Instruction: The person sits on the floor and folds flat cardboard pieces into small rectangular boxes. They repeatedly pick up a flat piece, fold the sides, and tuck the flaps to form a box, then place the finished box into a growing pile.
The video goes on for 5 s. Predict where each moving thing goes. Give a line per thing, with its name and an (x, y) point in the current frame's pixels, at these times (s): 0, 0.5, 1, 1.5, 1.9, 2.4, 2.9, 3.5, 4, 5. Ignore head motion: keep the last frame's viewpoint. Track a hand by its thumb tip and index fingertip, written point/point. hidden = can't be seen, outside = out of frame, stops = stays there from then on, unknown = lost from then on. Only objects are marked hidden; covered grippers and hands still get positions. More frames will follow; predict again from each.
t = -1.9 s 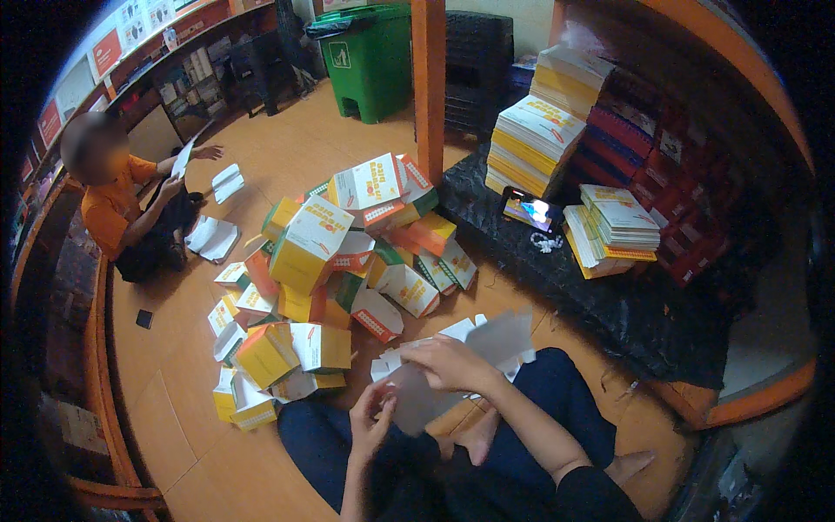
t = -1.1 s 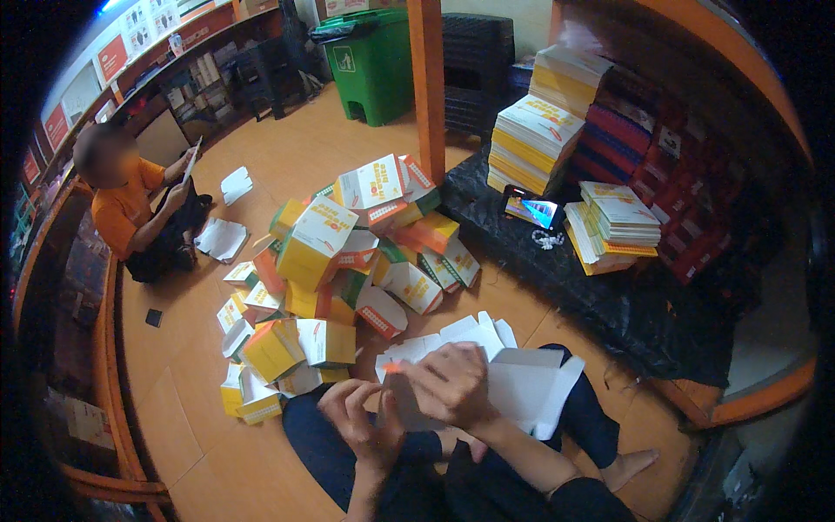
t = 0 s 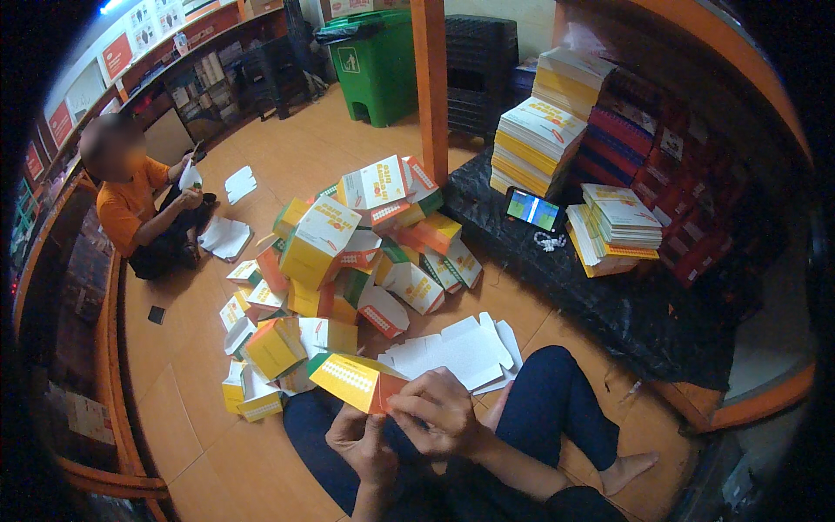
printed yellow, white, green and orange cardboard box: (365, 389) (357, 395) (345, 392) (363, 376) (372, 388) (359, 399) (362, 356) (379, 407) (393, 401) (412, 390)
left hand: (376, 409)/(374, 406) (437, 425)/(395, 380) (376, 403)/(367, 401) (393, 403)/(387, 387) (389, 400)/(382, 386) (358, 394)/(350, 380) (427, 404)/(416, 397) (416, 403)/(418, 396) (429, 395)/(434, 394) (425, 393)/(420, 380)
right hand: (397, 413)/(393, 401) (414, 403)/(396, 359) (411, 395)/(402, 375) (406, 398)/(403, 387) (405, 404)/(402, 394) (411, 408)/(415, 392) (439, 383)/(436, 373) (436, 401)/(427, 390) (444, 399)/(435, 389) (442, 393)/(437, 384)

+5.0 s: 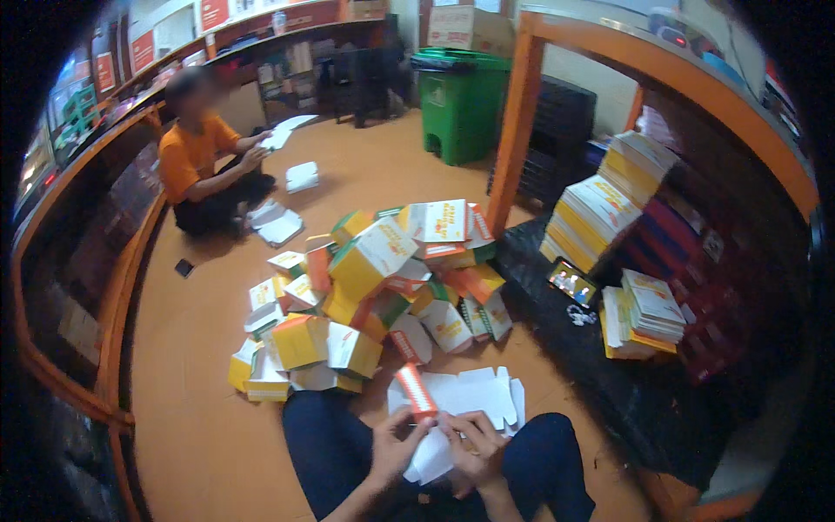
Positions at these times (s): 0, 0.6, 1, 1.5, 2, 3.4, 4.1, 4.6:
printed yellow, white, green and orange cardboard box: (423, 418) (417, 427) (420, 424) (392, 403) (376, 391) (363, 424) (377, 423) (377, 423)
left hand: (434, 424)/(432, 411) (413, 423)/(409, 420) (414, 422)/(413, 416) (357, 399)/(366, 400) (411, 409)/(395, 395) (405, 434)/(412, 421) (412, 437)/(402, 407) (414, 450)/(408, 423)
right hand: (449, 428)/(448, 418) (425, 429)/(425, 420) (421, 424)/(421, 415) (397, 441)/(405, 403) (429, 415)/(429, 399) (418, 433)/(419, 405) (437, 423)/(435, 402) (429, 434)/(426, 411)

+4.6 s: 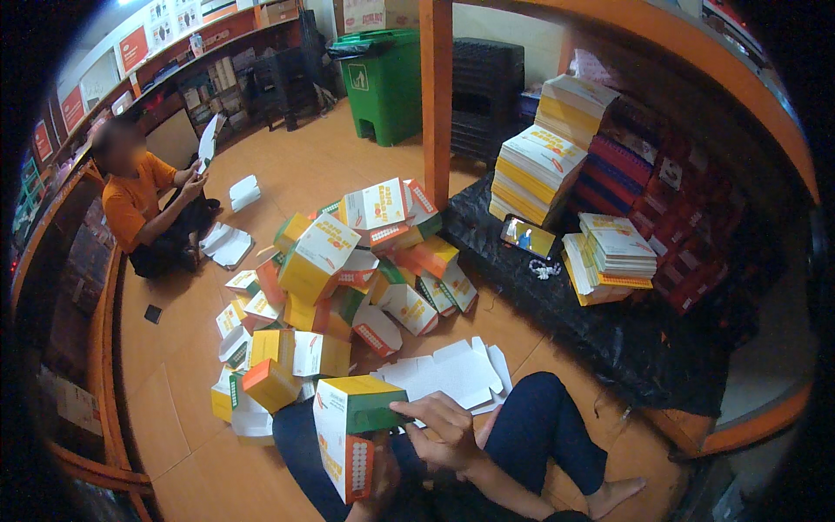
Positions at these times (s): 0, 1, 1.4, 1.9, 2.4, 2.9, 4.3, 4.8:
printed yellow, white, green and orange cardboard box: (355, 424) (400, 393) (432, 415) (426, 441) (365, 407) (372, 432) (262, 343) (262, 343)
left hand: (400, 442)/(387, 417) (392, 427)/(395, 415) (401, 444)/(401, 414) (388, 416)/(386, 411) (329, 396)/(318, 384) (355, 418)/(354, 415) (376, 424)/(377, 413) (386, 411)/(374, 399)
right hand: (408, 424)/(396, 403) (446, 385)/(444, 348) (437, 382)/(430, 368) (418, 402)/(414, 396) (388, 407)/(395, 400) (393, 431)/(390, 395) (390, 414)/(397, 395) (389, 419)/(394, 397)

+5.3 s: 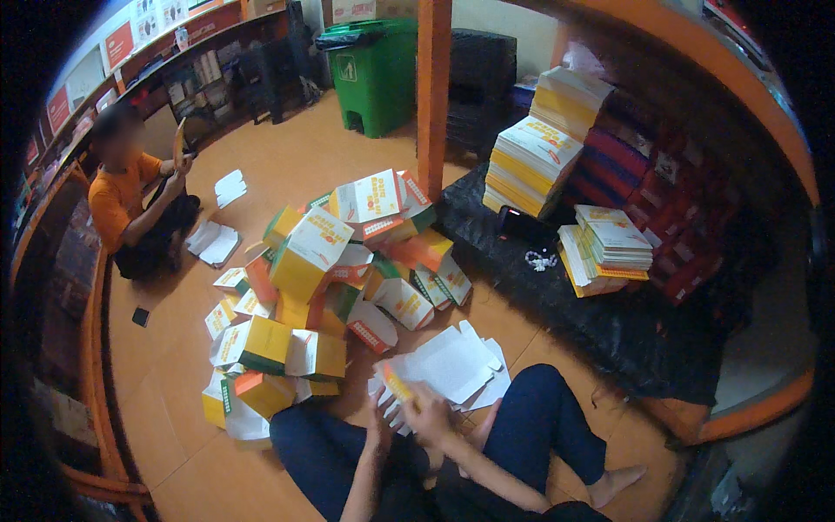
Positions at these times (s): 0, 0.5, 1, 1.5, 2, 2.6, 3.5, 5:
printed yellow, white, green and orange cardboard box: (437, 372) (469, 428) (496, 428) (397, 409) (413, 418) (413, 423) (414, 407) (410, 410)
left hand: (374, 397)/(380, 390) (369, 429)/(369, 425) (376, 421)/(363, 413) (365, 425)/(358, 416) (381, 435)/(378, 427) (373, 425)/(360, 416) (360, 412)/(359, 411) (390, 425)/(384, 411)
right hand: (407, 397)/(408, 389) (393, 412)/(391, 395) (401, 420)/(390, 403) (390, 436)/(385, 413) (397, 431)/(406, 425) (393, 436)/(385, 418) (408, 414)/(400, 401) (400, 421)/(407, 422)

